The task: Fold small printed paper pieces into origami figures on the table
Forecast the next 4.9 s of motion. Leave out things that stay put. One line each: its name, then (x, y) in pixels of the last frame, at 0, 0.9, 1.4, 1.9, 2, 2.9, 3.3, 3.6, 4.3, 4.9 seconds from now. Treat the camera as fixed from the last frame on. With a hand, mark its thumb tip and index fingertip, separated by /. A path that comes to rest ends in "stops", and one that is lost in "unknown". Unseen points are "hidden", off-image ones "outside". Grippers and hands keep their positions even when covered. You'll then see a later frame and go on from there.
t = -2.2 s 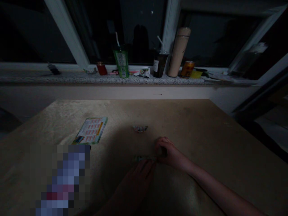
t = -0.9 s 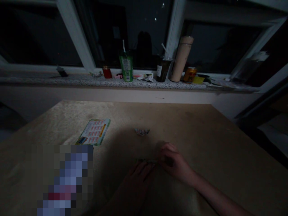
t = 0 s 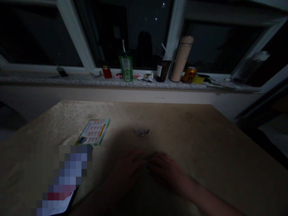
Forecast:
folded green and white printed paper: (148, 160) (147, 155) (148, 155) (146, 156) (146, 157) (142, 162) (142, 162) (142, 163) stops
left hand: (138, 166)/(146, 164) (138, 168)/(145, 168) (136, 172)/(145, 170) (140, 173)/(145, 170) (139, 172)/(144, 169) (137, 171)/(144, 161) (137, 171)/(144, 161) (137, 171)/(144, 161) (137, 171)/(144, 161) (134, 174)/(143, 163)
right hand: (151, 172)/(146, 170) (150, 176)/(145, 174) (147, 173)/(146, 175) (147, 170)/(144, 170) (148, 170)/(146, 167) (146, 170)/(147, 166) (146, 171)/(148, 167) (148, 171)/(148, 168) stops

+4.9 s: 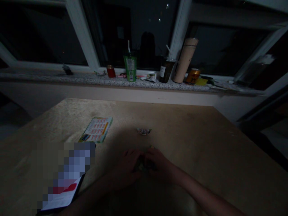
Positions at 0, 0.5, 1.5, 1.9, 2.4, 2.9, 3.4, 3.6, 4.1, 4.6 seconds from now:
folded green and white printed paper: (143, 163) (151, 150) (147, 158) (149, 158) (150, 154) stops
left hand: (136, 172)/(145, 162) (138, 168)/(145, 159) (135, 163)/(146, 153) (138, 160)/(142, 158) (141, 161)/(144, 160) (142, 159)/(145, 158) (143, 162)/(143, 159) (142, 162)/(144, 159) (141, 157)/(146, 153) (141, 156)/(146, 155)
right hand: (150, 171)/(147, 168) (146, 171)/(142, 168) (149, 177)/(150, 179) (155, 168)/(155, 170) (159, 158)/(160, 160) (158, 155)/(159, 158) (158, 157)/(161, 158) (158, 158)/(161, 158) (158, 157)/(162, 159) (157, 158)/(159, 161)

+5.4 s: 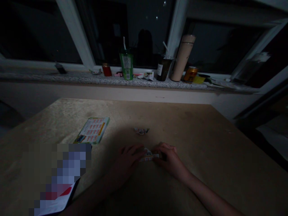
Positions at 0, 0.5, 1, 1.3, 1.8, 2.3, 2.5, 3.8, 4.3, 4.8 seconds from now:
folded green and white printed paper: (149, 155) (147, 156) (149, 159) (151, 162) (152, 164) (149, 162) (148, 162) (145, 160) stops
left hand: (136, 157)/(147, 151) (137, 160)/(145, 149) (139, 163)/(148, 159) (136, 168)/(150, 166) (135, 176)/(151, 164) (149, 194)/(158, 169) (148, 199)/(158, 170) (155, 196)/(158, 166) stops
right hand: (155, 160)/(151, 153) (156, 160)/(154, 157) (155, 161)/(158, 162) (155, 162)/(158, 164) (155, 162)/(158, 164) (156, 163)/(158, 165) (157, 163)/(157, 163) (158, 161)/(159, 163) (160, 160)/(158, 162) (163, 157)/(161, 150)

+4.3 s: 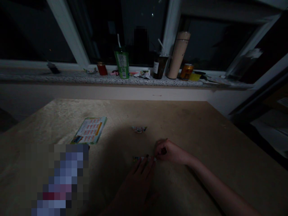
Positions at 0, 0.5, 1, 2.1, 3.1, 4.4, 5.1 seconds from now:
folded green and white printed paper: (144, 158) (143, 158) (144, 158) (142, 158) (141, 164) stops
left hand: (154, 192)/(157, 163) (153, 192)/(157, 163) (153, 192)/(157, 163) (153, 194)/(156, 162) (130, 165)/(136, 158) (134, 165)/(137, 164) (135, 161)/(138, 156)
right hand: (159, 157)/(156, 160) (161, 154)/(159, 147) (159, 156)/(158, 153) (156, 157)/(155, 157) (143, 170)/(142, 163) (143, 170)/(140, 168) (144, 172)/(137, 169)

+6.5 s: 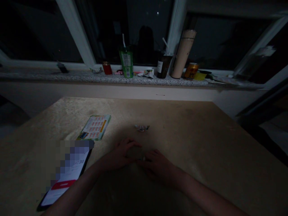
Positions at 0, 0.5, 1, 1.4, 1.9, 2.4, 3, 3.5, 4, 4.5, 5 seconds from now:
folded green and white printed paper: (143, 159) (143, 159) (144, 161) (148, 161) (148, 163) (148, 160) (144, 150) (143, 154) (147, 161) (145, 162) (144, 162)
left hand: (137, 160)/(141, 147) (134, 160)/(140, 147) (138, 163)/(139, 155) (137, 164)/(139, 159) (137, 163)/(138, 159) (139, 155)/(140, 155) (144, 160)/(143, 139) (148, 171)/(147, 145) (151, 172)/(149, 153) (146, 172)/(148, 153) (145, 167)/(148, 162)
right hand: (144, 169)/(136, 165) (143, 167)/(137, 165) (147, 167)/(142, 161) (162, 157)/(151, 150) (156, 160)/(154, 154) (154, 158)/(156, 159) (152, 161)/(152, 163) (146, 173)/(147, 170) (144, 180)/(145, 165) (145, 183)/(142, 163) (149, 169)/(149, 162)

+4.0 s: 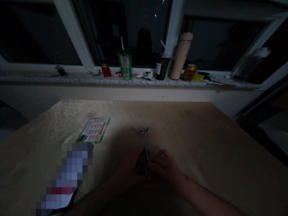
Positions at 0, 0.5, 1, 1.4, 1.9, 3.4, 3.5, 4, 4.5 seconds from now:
folded green and white printed paper: (147, 163) (146, 165) (144, 164) (143, 166) (144, 164) (144, 156) (144, 156) (146, 159) (146, 166)
left hand: (151, 175)/(149, 156) (146, 175)/(148, 155) (145, 170)/(148, 164) (147, 169)/(147, 172) (149, 170)/(147, 171) (144, 161)/(145, 170) (144, 161)/(143, 173) (146, 163)/(145, 175) (148, 166)/(147, 179)
right hand: (144, 184)/(145, 167) (146, 186)/(142, 166) (149, 172)/(149, 164) (149, 170)/(147, 163) (149, 165)/(149, 166) (149, 164)/(144, 171) (149, 165)/(144, 171) (148, 166)/(148, 176) (150, 158)/(154, 172)

